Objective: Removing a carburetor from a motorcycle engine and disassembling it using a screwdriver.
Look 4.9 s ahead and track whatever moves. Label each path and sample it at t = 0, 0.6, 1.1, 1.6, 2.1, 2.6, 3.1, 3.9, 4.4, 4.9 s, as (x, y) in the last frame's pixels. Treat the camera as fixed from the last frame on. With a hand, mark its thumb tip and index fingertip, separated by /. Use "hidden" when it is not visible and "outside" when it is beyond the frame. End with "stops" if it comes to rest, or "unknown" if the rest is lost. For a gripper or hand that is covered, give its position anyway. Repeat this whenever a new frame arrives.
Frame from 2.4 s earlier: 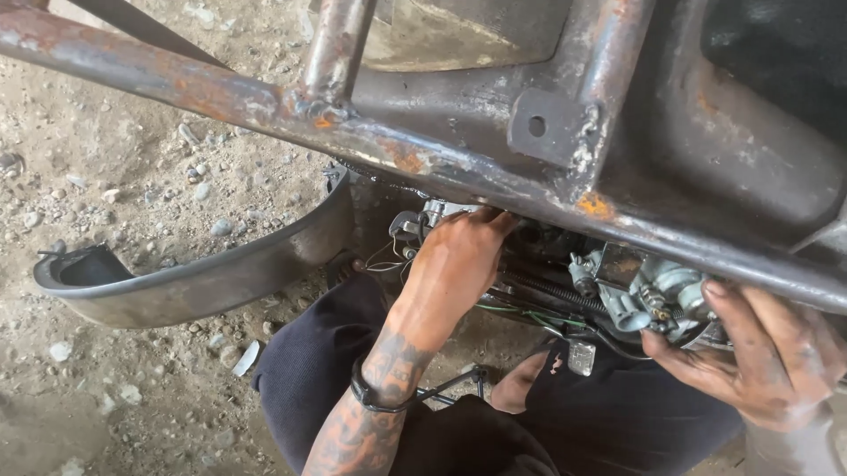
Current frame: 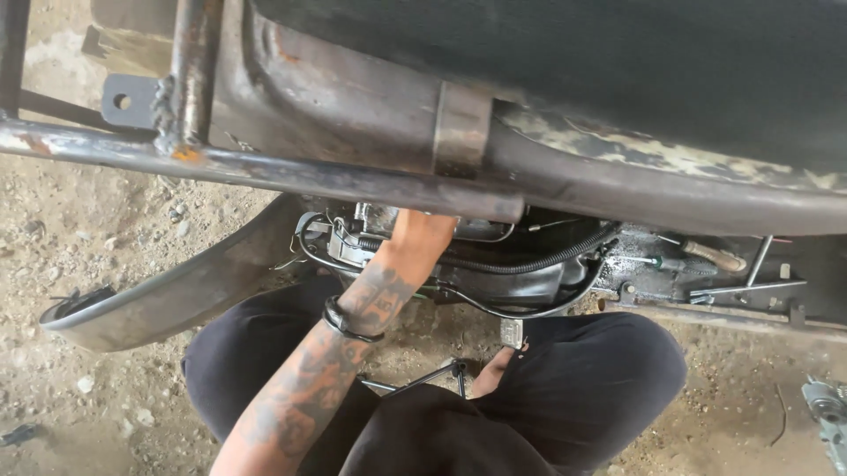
gray metal carburetor: hidden hidden outside outside outside outside (638, 475) (361, 431) (363, 424) (385, 425)
left hand: (377, 228)/(380, 216) (430, 244)/(426, 246) (679, 303)/(679, 299) (728, 196)/(729, 196) (730, 179)/(736, 186) (657, 442)/(672, 411) (527, 434)/(567, 376) (347, 373)/(392, 391) (311, 399)/(395, 386) (346, 402)/(415, 373)

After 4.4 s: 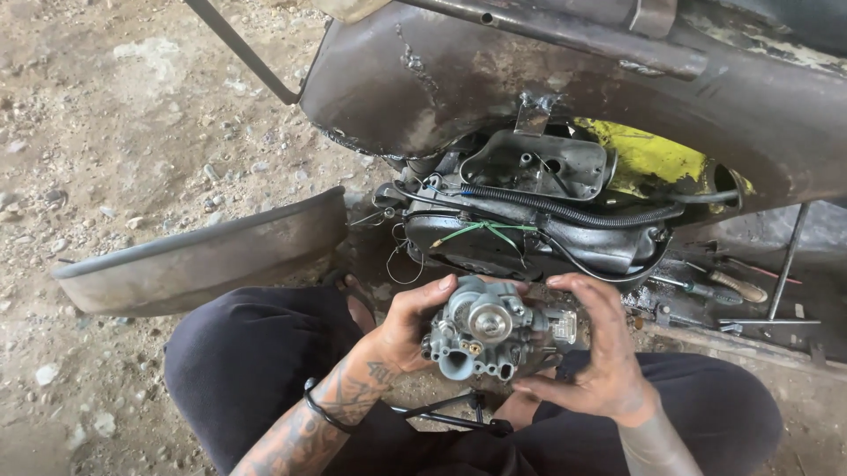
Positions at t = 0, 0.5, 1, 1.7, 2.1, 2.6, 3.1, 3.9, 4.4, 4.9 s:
gray metal carburetor: (484, 328) (506, 332) (508, 331) (517, 316) (521, 319) (519, 336) (531, 339) (519, 348) (502, 330) (497, 339)
long metal sleeve bolt: hidden hidden hidden hidden hidden (570, 367) (653, 357) (791, 280) (760, 263) (777, 268)
left hand: (453, 278)/(523, 289) (482, 291)/(530, 292) (487, 283)/(527, 288) (500, 288)/(521, 298) (503, 297)/(520, 316) (504, 297)/(521, 319) (509, 299)/(533, 322) (509, 311)/(532, 329) (493, 297)/(516, 312) (478, 303)/(503, 313)
right hand: (521, 386)/(578, 285) (517, 384)/(552, 300) (503, 377)/(549, 285) (494, 372)/(500, 339) (497, 368)/(485, 349) (576, 386)/(580, 357) (668, 370)/(675, 345) (795, 293)/(806, 276) (765, 274)/(771, 256) (766, 271)/(778, 264)

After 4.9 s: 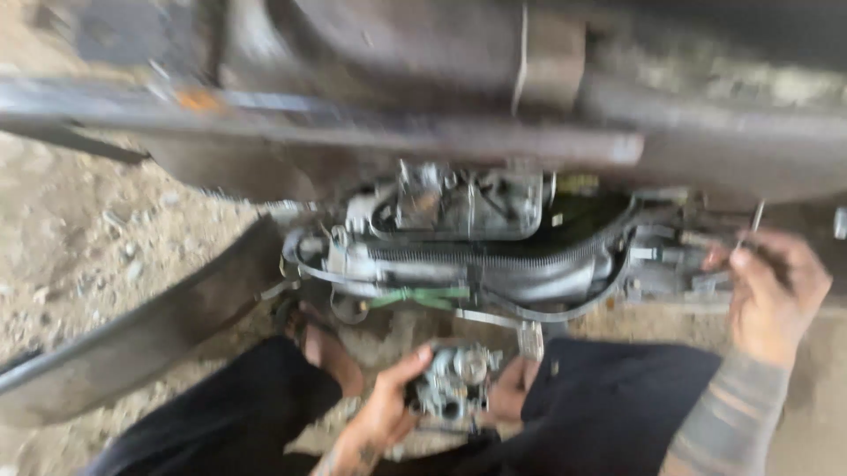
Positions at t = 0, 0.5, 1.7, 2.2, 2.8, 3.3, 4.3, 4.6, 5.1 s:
gray metal carburetor: (457, 382) (456, 376) (442, 380) (445, 385) (459, 392) (434, 416) (452, 405) stops
left hand: (428, 347)/(460, 345) (425, 359)/(470, 347) (418, 356)/(449, 347) (418, 360)/(452, 350) (434, 372)/(473, 360) (402, 407)/(450, 372) (443, 379)/(464, 386) (444, 380)/(464, 387) (425, 382)/(465, 383)
right hand: (737, 252)/(750, 240) (764, 250)/(785, 240) (742, 174)/(733, 170) (738, 163)/(725, 162) (796, 186)/(799, 171) (703, 302)/(700, 307) (488, 416)/(482, 409) (490, 415)/(476, 414) (540, 412)/(545, 392)

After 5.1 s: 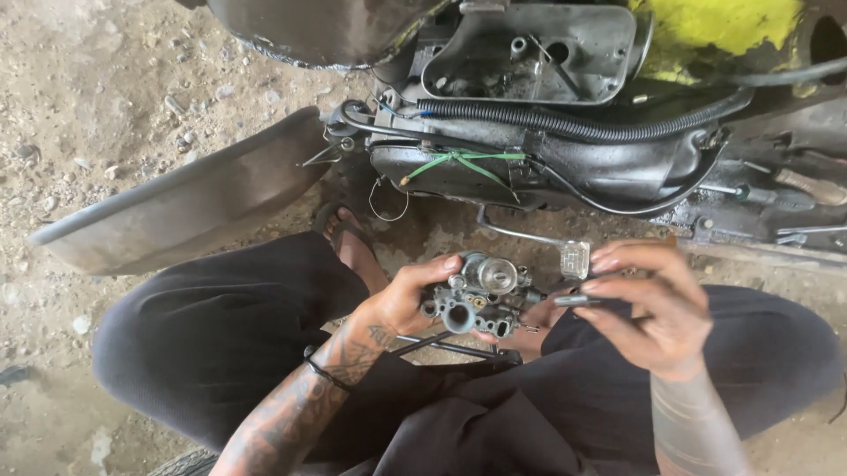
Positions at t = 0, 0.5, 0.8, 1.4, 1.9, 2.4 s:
gray metal carburetor: (479, 294) (484, 304) (473, 310) (476, 307) (482, 305) (484, 302)
long metal sleeve bolt: (577, 300) (676, 263) (691, 274) (559, 364) (717, 241) (803, 229)
left hand: (460, 263)/(501, 276) (456, 275)/(500, 272) (442, 281)/(489, 274) (450, 285)/(505, 269) (451, 278)/(501, 273) (461, 277)/(510, 269)
right hand: (580, 310)/(590, 288) (666, 275)/(699, 264) (680, 289)/(720, 279) (570, 367)/(571, 352) (702, 259)/(738, 244) (804, 244)/outside

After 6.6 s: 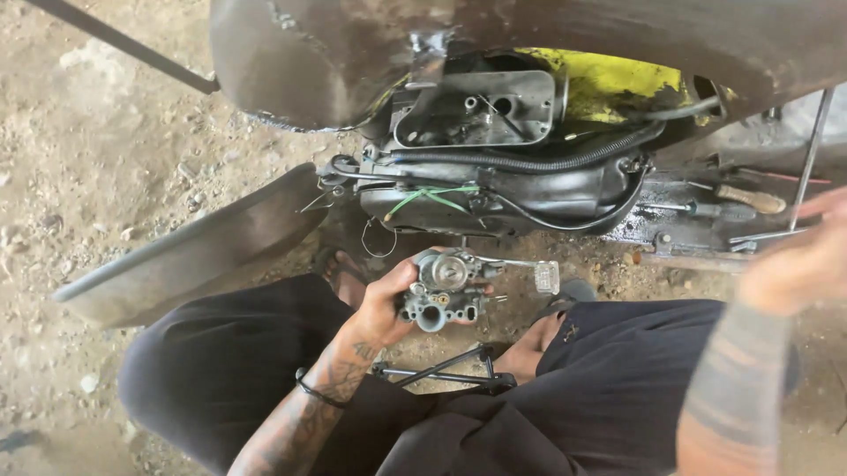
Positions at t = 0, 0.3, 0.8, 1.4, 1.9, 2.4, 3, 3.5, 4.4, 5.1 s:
gray metal carburetor: (445, 288) (440, 305) (456, 306) (452, 297) (465, 299) (462, 289) (428, 263) (383, 242) (335, 264) (344, 262)
wooden-handled screwdriver: (744, 197) (744, 197) (744, 197) (744, 197) (744, 197) (744, 197) (761, 175) (781, 202) (450, 323) (445, 315)
left hand: (413, 271)/(472, 255) (410, 294)/(458, 267) (433, 289)/(463, 276) (437, 277)/(464, 267) (437, 282)/(478, 271) (436, 283)/(471, 257) (385, 242)/(438, 225) (320, 218)/(391, 200) (341, 288)/(327, 231) (350, 287)/(339, 232)
right hand: (806, 224)/(779, 226) (518, 306)/(520, 249) (453, 351)/(482, 256) (464, 343)/(517, 261) (831, 251)/(822, 223) (758, 192)/(764, 176) (785, 196)/(779, 166) (783, 227)/(781, 227) (488, 331)/(478, 302) (479, 326)/(474, 286)

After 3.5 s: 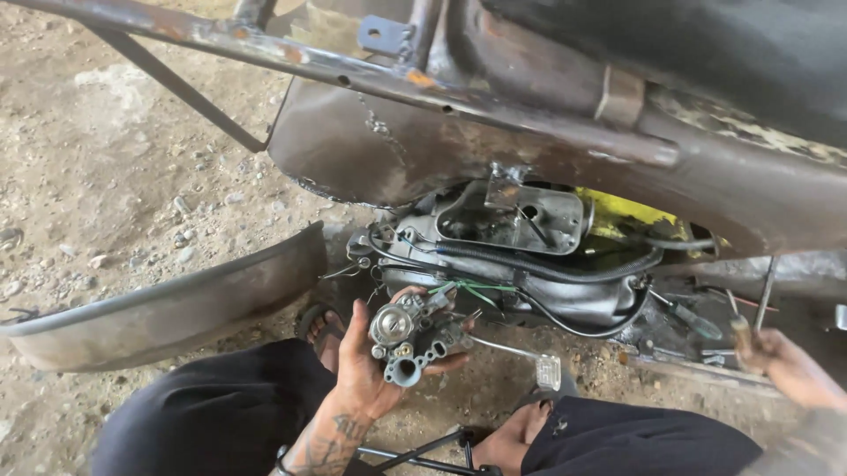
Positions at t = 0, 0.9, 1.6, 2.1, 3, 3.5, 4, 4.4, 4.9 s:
gray metal carburetor: (413, 336) (378, 362) (385, 359) (390, 376) (442, 361) (444, 380) (436, 390) (430, 392) (429, 394)
wooden-handled screwdriver: (742, 331) (478, 433) (481, 428) (475, 427) (519, 432) (494, 462) (513, 465) (501, 472) outside
left hand: (356, 305)/(423, 293) (383, 391)/(372, 325) (391, 390)/(380, 327) (408, 412)/(384, 342) (449, 383)/(437, 331) (445, 389)/(441, 348) (428, 389)/(429, 347) (421, 395)/(424, 350) (420, 400)/(422, 353)
right hand: (741, 350)/(737, 349) (502, 438)/(489, 403) (496, 433)/(494, 390) (498, 427)/(479, 423) (538, 434)/(547, 417) (509, 463)/(550, 445) outside/(550, 410) outside/(547, 421) outside/(543, 425)

